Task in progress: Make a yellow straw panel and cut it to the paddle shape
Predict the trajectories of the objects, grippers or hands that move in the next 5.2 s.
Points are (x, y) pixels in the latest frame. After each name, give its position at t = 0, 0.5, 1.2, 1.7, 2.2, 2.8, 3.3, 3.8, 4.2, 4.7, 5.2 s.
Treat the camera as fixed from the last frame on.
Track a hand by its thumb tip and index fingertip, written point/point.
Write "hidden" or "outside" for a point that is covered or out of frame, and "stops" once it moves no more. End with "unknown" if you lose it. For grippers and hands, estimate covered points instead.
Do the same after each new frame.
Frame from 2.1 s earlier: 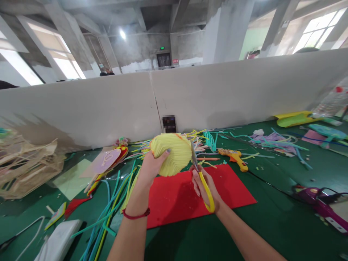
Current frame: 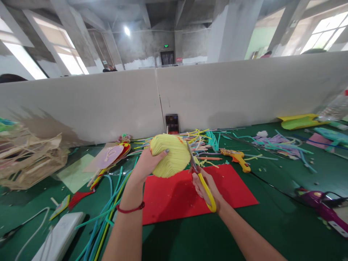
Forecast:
right hand: (191, 171)/(189, 172) (191, 173)/(187, 173) (191, 174)/(186, 172) (190, 174)/(187, 174) (189, 174)/(188, 176) (192, 174)/(186, 175) (192, 174)/(187, 173) (191, 173)/(190, 174) (190, 172)/(190, 176) (192, 174)/(190, 179) (193, 174)/(189, 181)

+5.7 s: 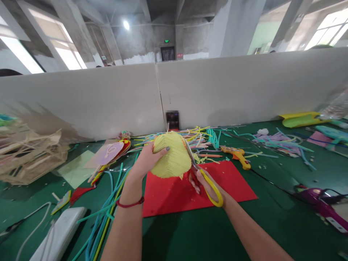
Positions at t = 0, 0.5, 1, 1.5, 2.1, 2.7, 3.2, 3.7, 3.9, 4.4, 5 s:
yellow straw paddle-shaped panel: (171, 154) (173, 155) (173, 158) (174, 158) (175, 158) (174, 157) (175, 156) (174, 154) (172, 153) (175, 156) (177, 161)
left hand: (171, 148)/(168, 146) (171, 149)/(170, 146) (172, 150)/(171, 147) (172, 150)/(171, 149) (173, 147)/(172, 152) (171, 145)/(171, 149) (171, 145)/(172, 147) (170, 143)/(170, 145) (168, 142)/(169, 144) (172, 146)/(173, 147) (173, 147)/(174, 150)
right hand: (196, 170)/(191, 180) (195, 169)/(193, 179) (194, 169)/(193, 176) (193, 168)/(192, 172) (191, 167)/(192, 174) (190, 168)/(192, 174) (193, 167)/(191, 173) (194, 167)/(192, 174) (196, 168)/(192, 175) (197, 167)/(195, 175) (196, 166)/(191, 172)

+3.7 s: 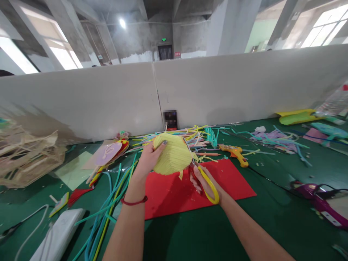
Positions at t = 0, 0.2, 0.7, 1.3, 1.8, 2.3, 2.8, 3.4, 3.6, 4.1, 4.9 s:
yellow straw paddle-shaped panel: (172, 154) (170, 152) (174, 156) (175, 161) (173, 160) (175, 159) stops
left hand: (168, 142)/(168, 145) (166, 142)/(167, 144) (170, 146)/(171, 146) (171, 147)/(172, 150) (167, 145)/(170, 148) (171, 146)/(172, 152) (174, 147)/(174, 153) stops

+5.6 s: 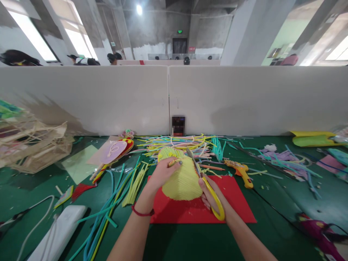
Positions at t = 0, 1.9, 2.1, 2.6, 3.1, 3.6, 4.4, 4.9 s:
yellow straw paddle-shaped panel: (183, 178) (199, 185) (207, 174) (213, 189) (210, 189) (196, 173) (199, 161) (199, 160)
scissors with yellow and red handles: (203, 180) hidden (227, 171) (227, 171) (221, 167) (216, 154) (222, 143) (223, 142)
left hand: (182, 162)/(179, 169) (178, 179)/(184, 181) (172, 180)/(178, 186) (199, 196)/(197, 181) (207, 195)/(207, 181) (198, 179)/(198, 165) (211, 190)/(206, 182) (208, 187)/(205, 186)

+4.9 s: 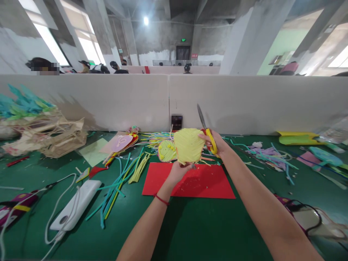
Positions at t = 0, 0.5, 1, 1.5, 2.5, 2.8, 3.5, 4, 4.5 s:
yellow straw paddle-shaped panel: (189, 146) (193, 141) (183, 157) (172, 142) (167, 140) (168, 141) stops
scissors with yellow and red handles: (207, 132) (212, 129) (199, 140) (207, 148) (190, 168) stops
right hand: (198, 135)/(201, 131) (202, 133)/(206, 129) (191, 147)/(192, 138) (204, 142)/(198, 146) (185, 162)/(182, 167) (186, 161)/(186, 170) stops

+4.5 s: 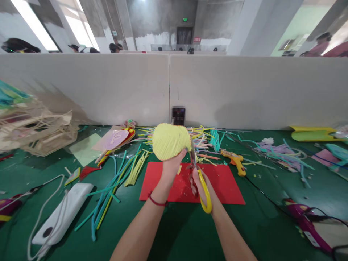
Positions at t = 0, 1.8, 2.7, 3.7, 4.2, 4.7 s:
scissors with yellow and red handles: (197, 171) (198, 172) (198, 173) (198, 173) (199, 173) (223, 195)
left hand: (186, 149)/(179, 139) (187, 150)/(184, 141) (189, 151)/(184, 142) (190, 152)/(185, 142) (190, 154)/(187, 144) (186, 158)/(182, 148)
right hand: (193, 168)/(188, 172) (192, 168)/(188, 172) (192, 168)/(189, 174) (194, 168)/(190, 174) (192, 168)/(193, 178) unknown

